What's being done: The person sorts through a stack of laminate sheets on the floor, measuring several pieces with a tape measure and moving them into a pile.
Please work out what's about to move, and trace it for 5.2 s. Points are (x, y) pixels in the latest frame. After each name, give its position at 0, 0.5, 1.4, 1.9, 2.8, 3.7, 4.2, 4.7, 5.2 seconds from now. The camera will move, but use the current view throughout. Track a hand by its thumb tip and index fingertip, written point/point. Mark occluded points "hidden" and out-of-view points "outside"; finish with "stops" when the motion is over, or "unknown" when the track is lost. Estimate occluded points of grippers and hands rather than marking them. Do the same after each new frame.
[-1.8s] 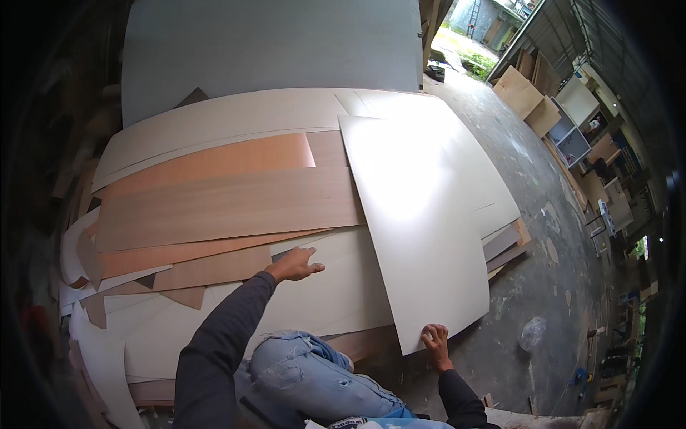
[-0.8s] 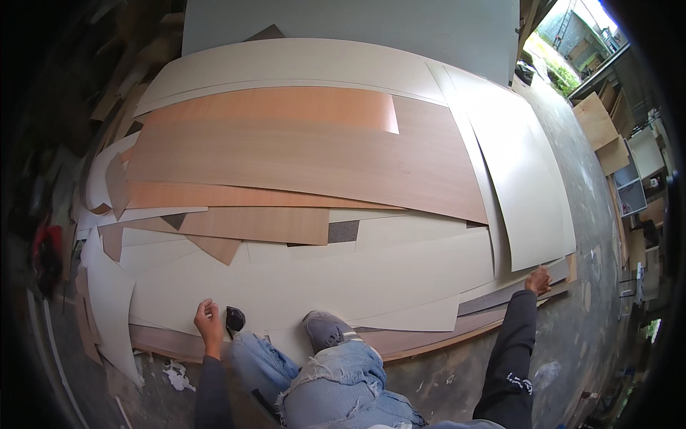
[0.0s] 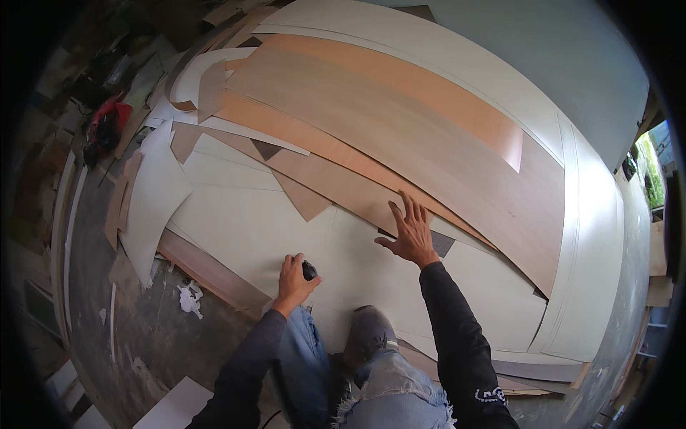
black tape measure: (308, 271) (331, 279) stops
bunch of wood-grain laminate sheets: (381, 145) (379, 136) (413, 96) (443, 115) (476, 141) (437, 91) (441, 88) (457, 101) (403, 107)
long white laminate sheet: hidden hidden (374, 182) (374, 182) (374, 182) (374, 182) (378, 163) (383, 178) (335, 235)
left hand: (318, 281)/(301, 256) (297, 211)/(295, 212) (319, 74)/(317, 66) (329, 61)/(330, 51) (317, 58)/(329, 54) (325, 149)/(323, 145) (311, 140)/(308, 138) (311, 183)/(308, 179) (223, 259)/(223, 256)
right hand: (382, 238)/(393, 206) (366, 192)/(366, 181) (417, 135)/(423, 122) (388, 229)/(405, 201) (411, 145)/(410, 135) (419, 132)/(417, 124) (421, 133)/(419, 128) (421, 139)/(415, 132) (410, 147)/(410, 136)

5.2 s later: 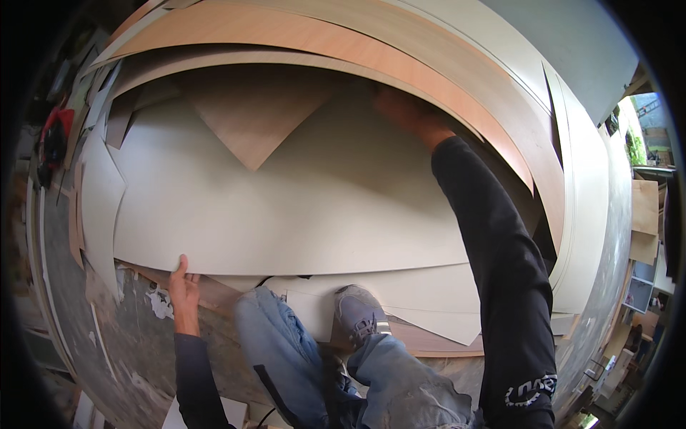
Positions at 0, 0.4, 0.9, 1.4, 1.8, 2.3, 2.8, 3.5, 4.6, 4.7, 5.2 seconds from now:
bunch of wood-grain laminate sheets: (370, 45) (369, 82) (407, 96) (407, 96) (407, 96) (407, 96) (407, 96) (407, 96) (350, 76) (355, 73) (373, 63)
long white laminate sheet: (300, 209) (316, 229) (340, 289) hidden hidden (668, 243) (569, 242) (581, 209) stops
left hand: (182, 257)/(183, 252) (135, 265)/(139, 258) (112, 290)/(115, 279) unknown
right hand: (382, 91)/(382, 78) (372, 154)/(373, 142) (453, 301)/(453, 289) unknown

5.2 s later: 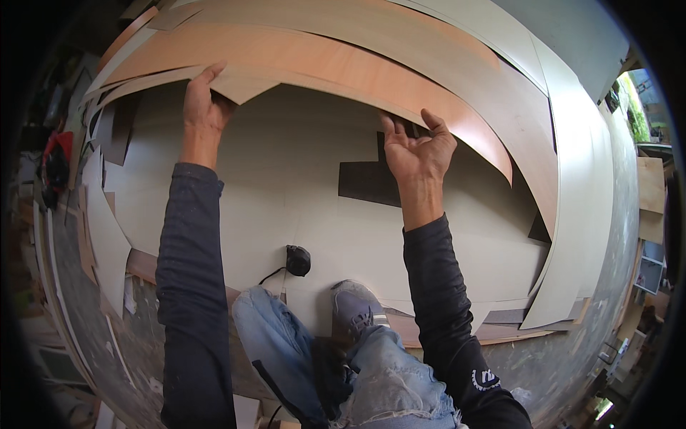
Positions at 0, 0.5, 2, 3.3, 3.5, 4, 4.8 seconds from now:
black tape measure: (298, 261) (298, 261) (298, 261) (298, 261) (298, 261) (297, 261) (522, 397)
bunch of wood-grain laminate sheets: (348, 59) (402, 32) (328, 42) (326, 60) (326, 66) (337, 69) (337, 69)
short wide white laminate sheet: hidden hidden (208, 154) (203, 176) (193, 197) (197, 237) hidden
left hand: (220, 60)/(229, 56) outside (300, 170)/(305, 155) (255, 227)/(252, 210) (187, 283)/(186, 274) (176, 361)/(168, 352) unknown
right hand: (427, 115)/(415, 109) (416, 141)/(414, 134) (426, 69)/(411, 56) (396, 98)/(388, 92) (381, 126)/(371, 122) (299, 279)/(291, 259) (532, 336)/(491, 382)

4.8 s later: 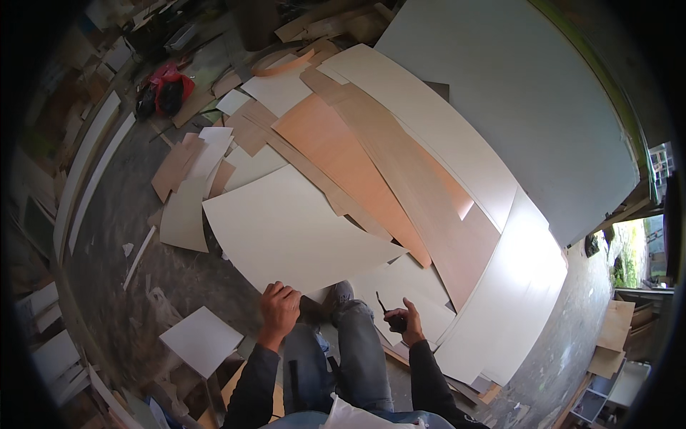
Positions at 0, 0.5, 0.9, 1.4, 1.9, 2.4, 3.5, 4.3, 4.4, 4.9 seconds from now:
black tape measure: (398, 322) (415, 350) (500, 377) (528, 412) (495, 423) (471, 428) (481, 384) (479, 379) (480, 379) (462, 391)
short wide white laminate sheet: (295, 231) (352, 268) (420, 282) (489, 323) (449, 327) stops
left hand: (298, 296)/(298, 299) (319, 365)/(318, 378) (490, 366)/(498, 369) (518, 400)/(521, 404) (402, 402)/(403, 399) (464, 406)/(458, 403) (415, 327)/(412, 324) (414, 319)/(412, 318) (414, 319)/(412, 317) (444, 348)/(450, 337)
right hand: (405, 300)/(388, 315) (452, 310)/(401, 328) (524, 354)/(511, 347) (536, 402)/(530, 398) (428, 423)/(424, 425) outside/(475, 421) (478, 387)/(481, 382) (477, 379)/(479, 376) (477, 379)/(479, 377) (461, 388)/(459, 388)

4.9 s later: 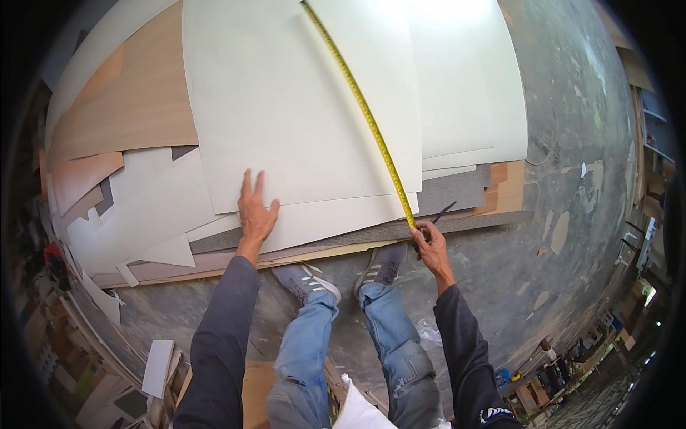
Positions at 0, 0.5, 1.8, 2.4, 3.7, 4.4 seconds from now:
black tape measure: (422, 235) (397, 149) (416, 263) (391, 363) (316, 341) (173, 347)
short wide white laminate sheet: (300, 97) (300, 97) (308, 99) (327, 89) outside outside
left hand: (274, 199)/(259, 172) (325, 200)/(330, 160) (233, 171)/(199, 175) (297, 185)/(248, 160) (296, 324)/(318, 315) (163, 343)/(168, 331)
right hand: (415, 229)/(418, 227) (395, 129)/(398, 139) (414, 251)/(418, 246) (383, 362)/(386, 353) (301, 356)/(303, 327) (128, 287)/(127, 272)

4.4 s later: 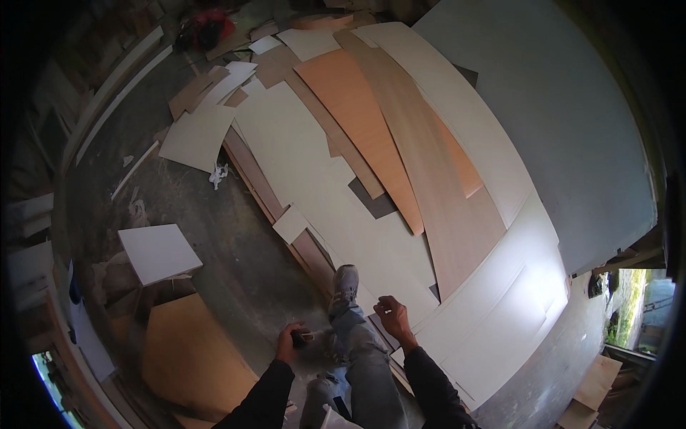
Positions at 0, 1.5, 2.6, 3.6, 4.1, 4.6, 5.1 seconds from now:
black tape measure: (299, 338) (263, 133) (309, 139) (352, 185) (319, 182) (345, 174) (340, 172)
narrow white laminate strip: hidden (343, 176) (343, 176) (348, 193) (370, 213) (379, 212) (379, 212)
left hand: (296, 327)/(303, 323) (264, 138)/(276, 130) (308, 141)/(324, 144) (347, 184)/(356, 192) (313, 185)/(328, 191) (325, 174)/(336, 183) (335, 170)/(339, 177)
right hand: (375, 309)/(380, 301) (313, 199)/(336, 186) (339, 209)/(353, 207) (343, 193)/(345, 199) (373, 225)/(374, 231) (325, 196)/(338, 192) (330, 195)/(336, 193)

